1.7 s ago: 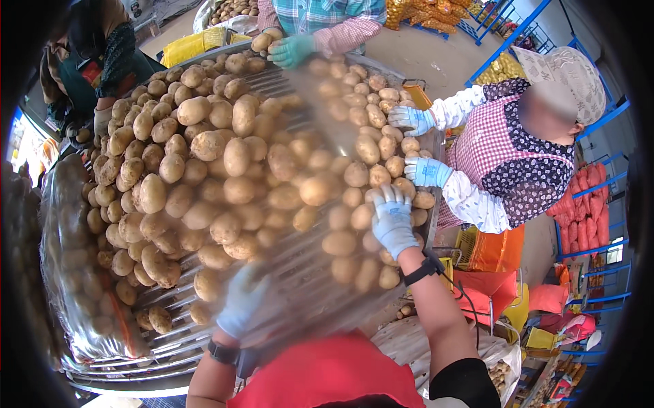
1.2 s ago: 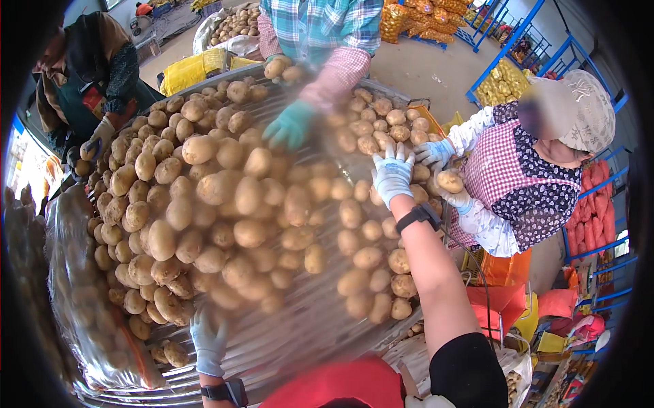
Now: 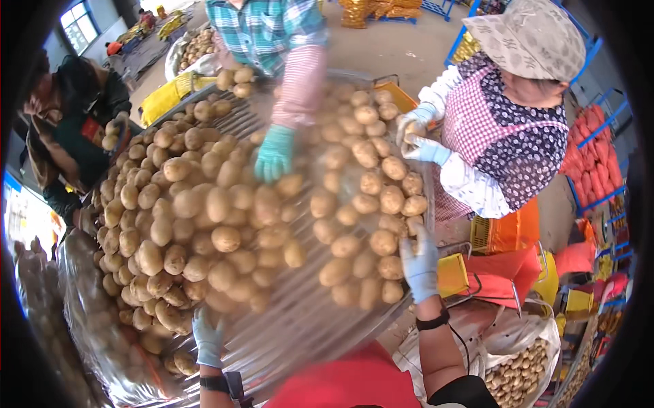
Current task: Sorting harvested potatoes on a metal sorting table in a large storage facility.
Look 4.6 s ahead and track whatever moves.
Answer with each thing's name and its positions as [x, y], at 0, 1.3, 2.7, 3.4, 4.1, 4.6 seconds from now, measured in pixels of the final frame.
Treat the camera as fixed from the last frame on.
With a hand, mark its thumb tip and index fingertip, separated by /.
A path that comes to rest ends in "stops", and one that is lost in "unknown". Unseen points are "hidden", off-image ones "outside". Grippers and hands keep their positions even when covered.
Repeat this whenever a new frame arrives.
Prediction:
pair of large potatoes: hidden [248, 225] [327, 226] hidden hidden hidden
left hand: [225, 318]/[206, 304] [248, 312]/[222, 292] [273, 313]/[264, 295] [229, 330]/[220, 316] [201, 334]/[189, 323] [211, 274]/[197, 253]
right hand: [403, 244]/[413, 229] [230, 274]/[227, 241] [383, 211]/[319, 213] [417, 254]/[431, 240] [248, 265]/[237, 242] [238, 258]/[236, 254]

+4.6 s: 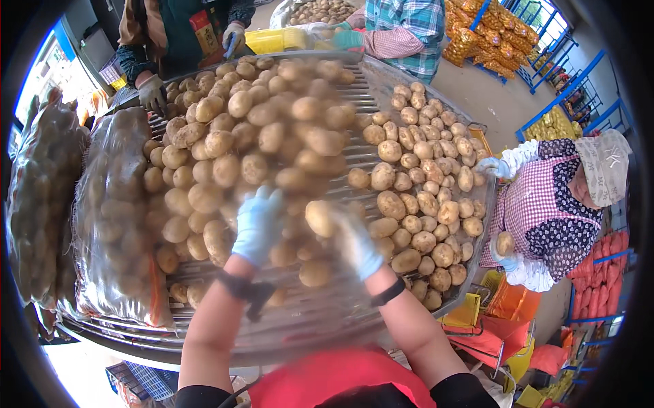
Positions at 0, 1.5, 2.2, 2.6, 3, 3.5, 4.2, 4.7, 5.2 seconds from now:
round tan potato: hidden hidden [221, 253] [221, 253] [221, 253] [297, 244] hidden hidden hidden
oval tan potato: hidden hidden hidden [299, 196] [299, 196] [361, 251] [429, 282] hidden hidden
left hand: [283, 219]/[278, 192] [328, 281]/[315, 251] [256, 254]/[249, 223] [248, 243]/[246, 216] [261, 253]/[261, 232] [288, 244]/[302, 233] [286, 288]/[279, 256] [309, 274]/[304, 248] [221, 229]/[210, 209]
right hand: [332, 215]/[324, 211] [372, 235]/[372, 219] [371, 203]/[373, 179] [300, 210]/[294, 197] [312, 221]/[307, 204] [373, 229]/[353, 226] [424, 270]/[423, 256] [391, 259]/[394, 243] [321, 225]/[321, 213]

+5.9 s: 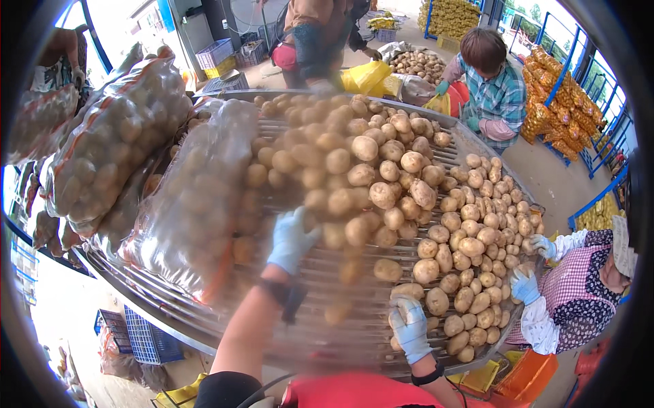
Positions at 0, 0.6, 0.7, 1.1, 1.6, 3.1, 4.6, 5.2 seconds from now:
handful of brown potatoes: hidden hidden hidden [369, 321] [407, 330] [408, 311] [479, 386] hidden
left hand: [321, 229]/[309, 211] [306, 224]/[292, 202] [304, 231]/[291, 210] [342, 294]/[343, 265] [338, 192]/[323, 169] [382, 318]/[394, 294] [427, 282]/[429, 283] [226, 283]/[222, 271]
right hand: [393, 314]/[392, 303] [379, 317]/[386, 300] [361, 322]/[365, 309] [383, 309]/[371, 302] [423, 321]/[405, 317] [417, 301]/[397, 295] [488, 391]/[488, 380] [457, 334]/[452, 334]

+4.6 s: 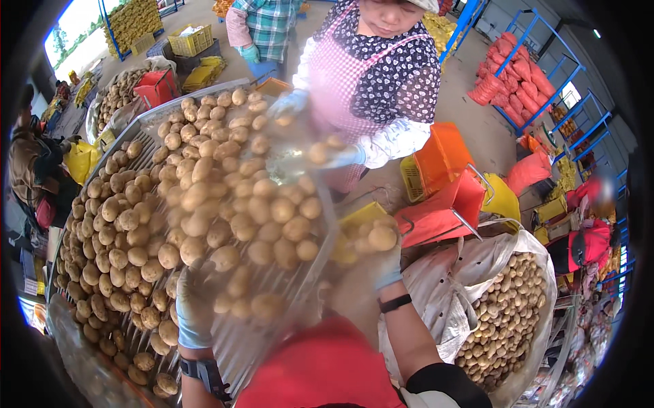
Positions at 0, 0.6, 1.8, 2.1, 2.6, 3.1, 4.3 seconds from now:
large round potato: hidden hidden [193, 296] [193, 296] [192, 292] [205, 304] [214, 308]
small round potato: hidden hidden [174, 335] [174, 335] [186, 334] [200, 333] [226, 343]
left hand: [178, 273]/[196, 261] [174, 403]/[165, 401] [148, 358]/[138, 357] [149, 348]/[140, 346] [177, 326]/[160, 318] [164, 328]/[187, 313] [184, 327]/[209, 317]
right hand: [391, 228]/[376, 224] [266, 257]/[264, 261] [242, 239]/[235, 219] [191, 273]/[182, 254] [178, 283]/[171, 289] [192, 317]/[184, 299] [209, 319]/[199, 297]

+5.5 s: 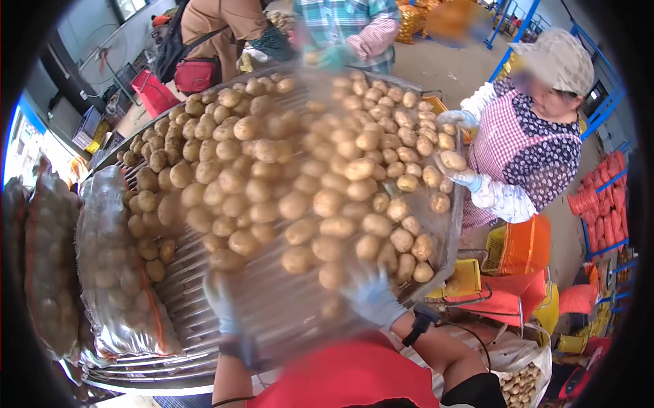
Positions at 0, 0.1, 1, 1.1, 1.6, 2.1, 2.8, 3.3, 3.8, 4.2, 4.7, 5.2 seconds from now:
large brown potato: hidden hidden hidden hidden [202, 219] [326, 243] [335, 248] [352, 280] [370, 281] [364, 288] [366, 287] [358, 293]
left hand: [219, 278]/[211, 271] [254, 280]/[239, 265] [200, 178]/[181, 168] [205, 193]/[188, 185] [188, 228]/[197, 210] [172, 195]/[149, 182] [207, 199]/[199, 191] [213, 211]/[210, 206] [205, 208]/[202, 206] [206, 213]/[203, 212] [206, 212]/[203, 209] [214, 210]/[211, 208]
right hand: [342, 306]/[337, 293] [362, 288]/[357, 278] [214, 204]/[200, 185] [228, 198]/[217, 187] [320, 164]/[323, 155] [329, 226]/[320, 221] [336, 224]/[325, 226] [358, 251]/[343, 246] [378, 252]/[360, 254] [376, 252]/[354, 256] [376, 255]/[356, 255] [360, 263]/[343, 263]

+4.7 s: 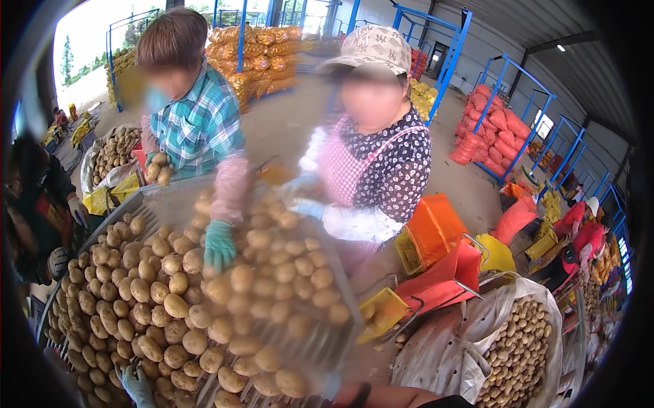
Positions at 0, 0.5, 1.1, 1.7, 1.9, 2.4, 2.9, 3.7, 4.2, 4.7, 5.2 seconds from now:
large brown potato: [291, 382] [293, 387] [298, 387] [305, 385] [296, 392] [302, 391] [301, 380] [373, 325] [403, 328] hidden hidden
left hand: [137, 369]/[134, 367] [141, 366]/[138, 365] [143, 363]/[140, 363] [149, 362]/[145, 362] [147, 364]/[145, 365] [146, 363]/[145, 363] [142, 361]/[141, 355] [132, 361]/[129, 360] [129, 363]/[126, 362] [131, 362]/[128, 362] [204, 372]/[198, 365]
right hand: [280, 355]/[265, 362] [275, 365]/[263, 370] [281, 365]/[265, 368] [291, 358]/[277, 362] [283, 362]/[269, 369] [291, 361]/[276, 368] [294, 352]/[279, 356] [385, 303]/[368, 299] [411, 307]/[398, 309] [396, 320]/[392, 320] [387, 385]/[387, 378]

